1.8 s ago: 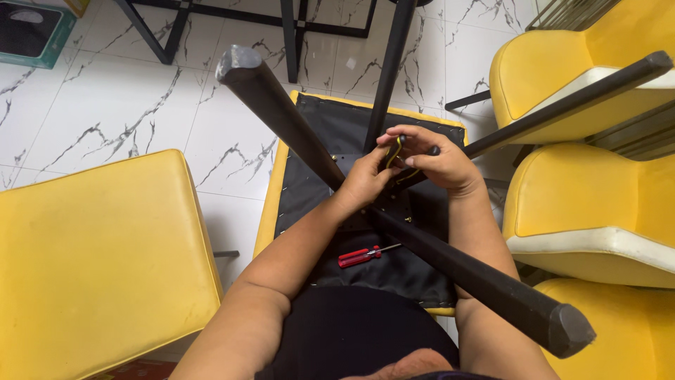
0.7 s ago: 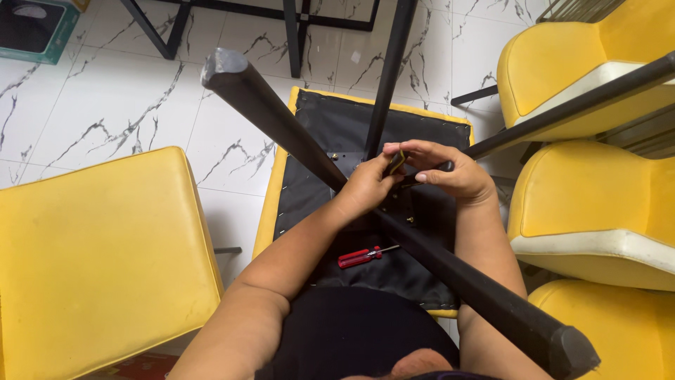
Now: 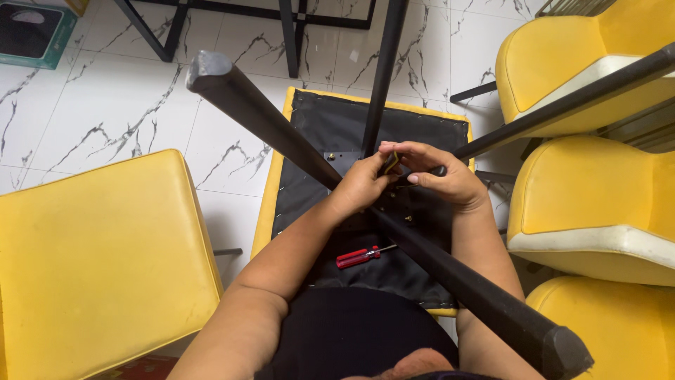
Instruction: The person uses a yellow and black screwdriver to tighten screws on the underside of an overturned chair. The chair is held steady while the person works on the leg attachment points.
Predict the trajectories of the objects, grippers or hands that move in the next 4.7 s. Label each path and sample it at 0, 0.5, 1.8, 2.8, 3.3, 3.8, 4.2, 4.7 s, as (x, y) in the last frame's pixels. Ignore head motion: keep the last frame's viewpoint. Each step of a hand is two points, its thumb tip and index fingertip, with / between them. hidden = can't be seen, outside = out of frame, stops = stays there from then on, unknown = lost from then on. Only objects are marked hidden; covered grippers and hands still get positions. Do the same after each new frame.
yellow and black pliers: (397, 170) (397, 169) (403, 169) (399, 171) (405, 167) (402, 174) (410, 173) (411, 163)
left hand: (396, 176)/(399, 157) (395, 175)/(399, 158) (396, 174)/(405, 150) (377, 184)/(383, 172) (378, 176)/(397, 160) (389, 179)/(399, 159) (400, 198)/(408, 156) (398, 177)/(404, 147)
right hand: (410, 180)/(393, 147) (407, 181)/(390, 146) (411, 186)/(408, 138) (413, 166)/(418, 132) (418, 168)/(426, 135) (415, 173)/(417, 138) (422, 165)/(441, 134) (427, 154)/(426, 113)

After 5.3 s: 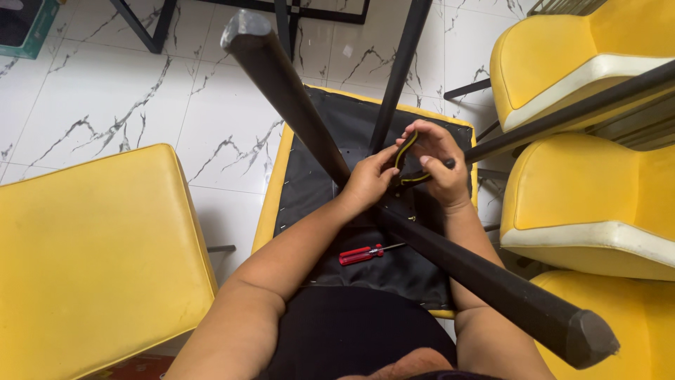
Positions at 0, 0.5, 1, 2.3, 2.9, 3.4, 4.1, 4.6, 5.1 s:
yellow and black pliers: (408, 165) (414, 178) (415, 161) (411, 168) (407, 168) (410, 164) (410, 167) (408, 164) (407, 170)
left hand: (397, 170)/(400, 142) (405, 179)/(414, 155) (404, 170)/(404, 143) (402, 173)/(404, 151) stops
right hand: (425, 160)/(417, 126) (426, 169)/(431, 153) (431, 160)/(429, 106) (427, 167)/(423, 127) (414, 171)/(417, 122) (427, 166)/(414, 120) (427, 171)/(415, 126) (423, 162)/(421, 123) (414, 172)/(423, 131)

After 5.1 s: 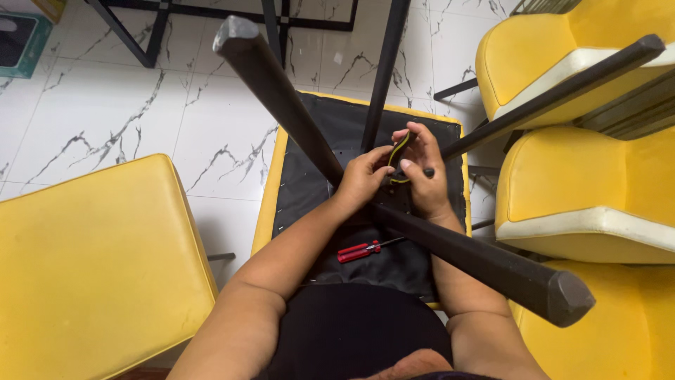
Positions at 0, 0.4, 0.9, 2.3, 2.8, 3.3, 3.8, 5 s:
right hand: (404, 165)/(410, 125) (412, 151)/(403, 112) (414, 162)/(401, 118) (406, 161)/(393, 117) (410, 159)/(397, 117) (410, 164)/(399, 121) (411, 167)/(419, 127) (412, 162)/(399, 115)

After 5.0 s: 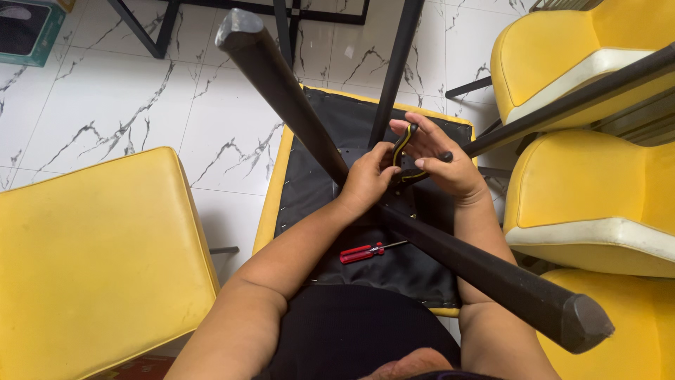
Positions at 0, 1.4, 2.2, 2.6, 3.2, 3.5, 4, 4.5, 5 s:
right hand: (419, 165)/(408, 116) (420, 176)/(439, 134) (425, 163)/(410, 119) (423, 162)/(408, 119) (418, 168)/(413, 118) (417, 171)/(403, 142) (414, 170)/(399, 133) (410, 165)/(405, 143) (417, 162)/(402, 132)

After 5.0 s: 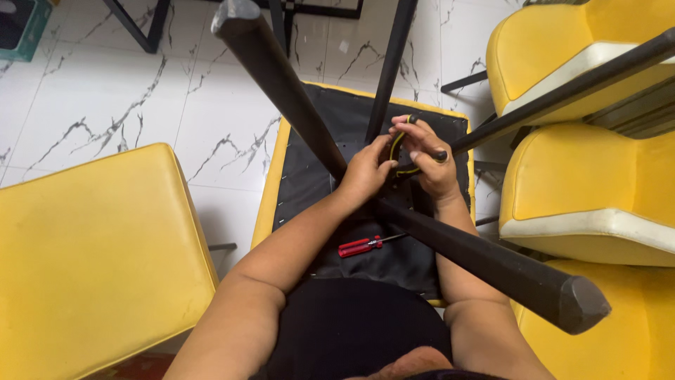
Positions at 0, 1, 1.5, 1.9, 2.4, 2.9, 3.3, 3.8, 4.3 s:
yellow and black pliers: (403, 156) (401, 158) (397, 153) (402, 157) (404, 154) (394, 145) (407, 156) (399, 148) (439, 163)
left hand: (395, 163)/(393, 137) (394, 163)/(394, 136) (392, 159)/(386, 133) (395, 162)/(395, 134) (398, 159)/(398, 133) (389, 153)/(379, 127) (398, 160)/(397, 134) (392, 155)/(387, 128) (379, 172)/(392, 154)
right hand: (414, 158)/(398, 127) (411, 158)/(399, 129) (408, 148)/(391, 121) (412, 153)/(402, 123) (417, 152)/(409, 124) (405, 140)/(387, 110) (421, 151)/(412, 122) (412, 139)/(397, 114) (465, 168)/(481, 124)

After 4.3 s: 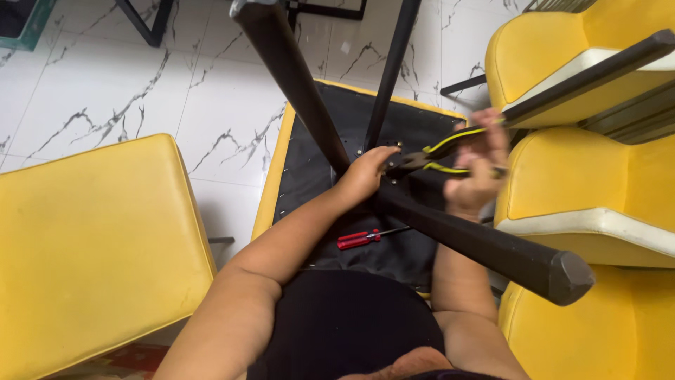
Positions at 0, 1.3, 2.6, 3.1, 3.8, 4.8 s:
yellow and black pliers: (443, 156) (409, 153) (403, 146) (400, 150) (400, 152) (404, 147)
left hand: (382, 167)/(395, 149) (394, 157)/(400, 140) (400, 149)/(394, 139) (398, 150)/(395, 141) (397, 152)/(396, 142) (399, 148)/(401, 137)
right hand: (468, 162)/(485, 118) (426, 154)/(419, 118) (418, 145)/(399, 119) (410, 144)/(399, 117) (407, 152)/(399, 117) (413, 154)/(396, 115)

